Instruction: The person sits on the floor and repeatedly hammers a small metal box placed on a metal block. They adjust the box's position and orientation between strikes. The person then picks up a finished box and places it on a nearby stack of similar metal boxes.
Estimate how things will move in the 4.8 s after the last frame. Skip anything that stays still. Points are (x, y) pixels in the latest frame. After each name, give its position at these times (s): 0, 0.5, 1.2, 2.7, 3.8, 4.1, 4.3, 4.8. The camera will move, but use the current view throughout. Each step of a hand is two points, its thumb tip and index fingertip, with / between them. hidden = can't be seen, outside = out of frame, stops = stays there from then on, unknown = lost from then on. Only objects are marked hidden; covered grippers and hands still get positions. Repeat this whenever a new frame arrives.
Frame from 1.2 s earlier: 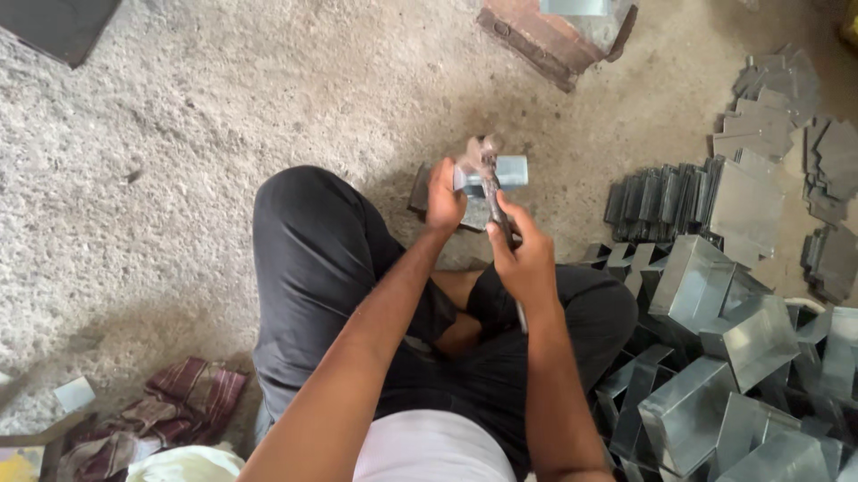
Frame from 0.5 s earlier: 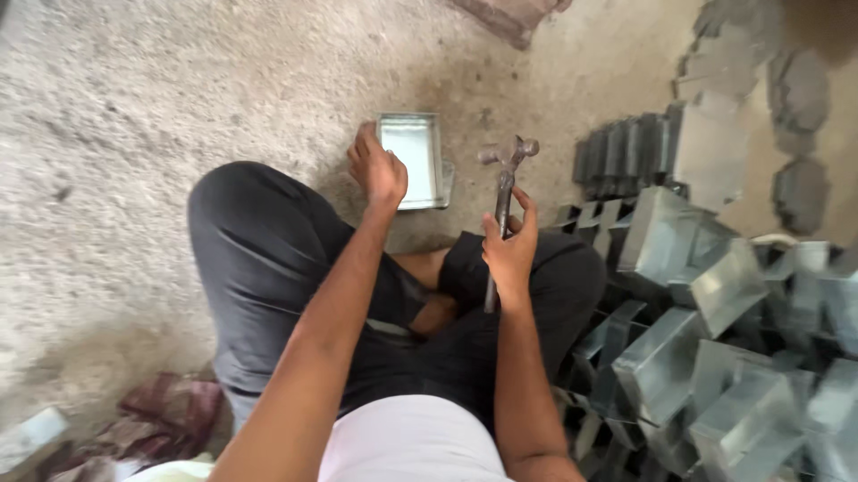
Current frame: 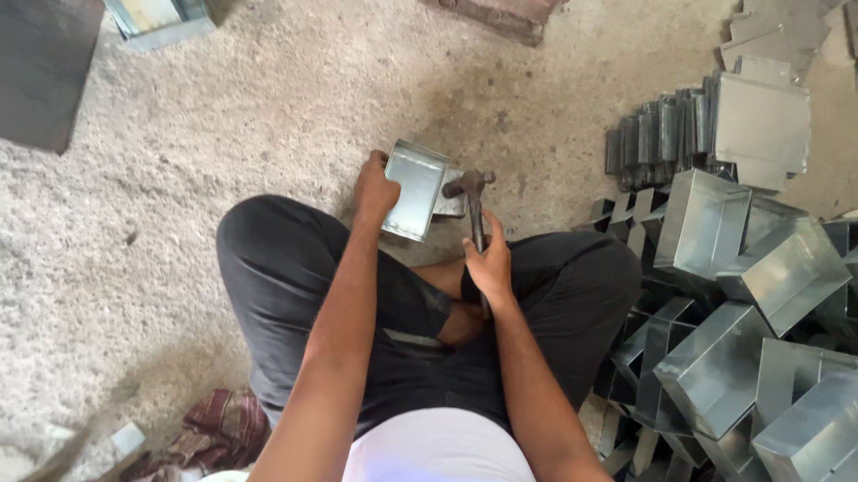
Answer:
small sheet-metal box: (413, 191) (417, 192) (422, 180) (434, 178) (432, 181) (428, 181) (430, 181) (438, 172)
ball-peen hammer: (476, 228) (479, 223) (498, 192) (519, 202) (546, 192) (494, 209) (500, 209) (477, 226)
left hand: (385, 179)/(383, 153) (389, 172)/(391, 152) (395, 165)/(396, 135) (401, 181)/(398, 145) (401, 183)/(398, 151) (399, 184)/(398, 153) (395, 185)/(395, 149) (408, 186)/(409, 150)
right hand: (467, 240)/(486, 210) (467, 238)/(487, 208) (489, 230)/(510, 194) (505, 228)/(534, 192) (527, 228)/(555, 188) (492, 232)/(508, 193) (489, 233)/(508, 199) (469, 236)/(485, 205)

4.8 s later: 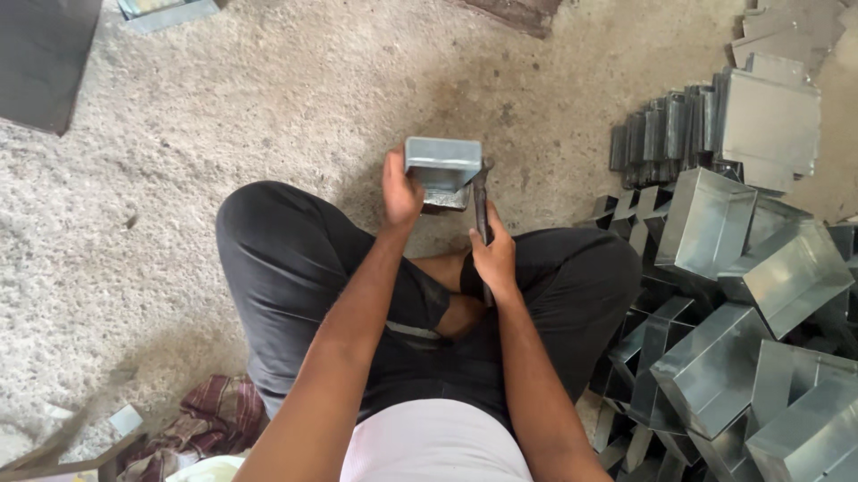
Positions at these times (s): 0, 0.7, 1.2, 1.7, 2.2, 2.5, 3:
small sheet-metal box: (442, 163) (433, 182) (428, 166) (417, 151) (424, 144) (418, 147) (414, 156)
left hand: (412, 178)/(413, 140) (437, 173)/(457, 148) (431, 161)/(448, 126) (426, 165)/(441, 129) (405, 141)/(391, 106) (388, 136)/(380, 133) (387, 155)/(377, 153)

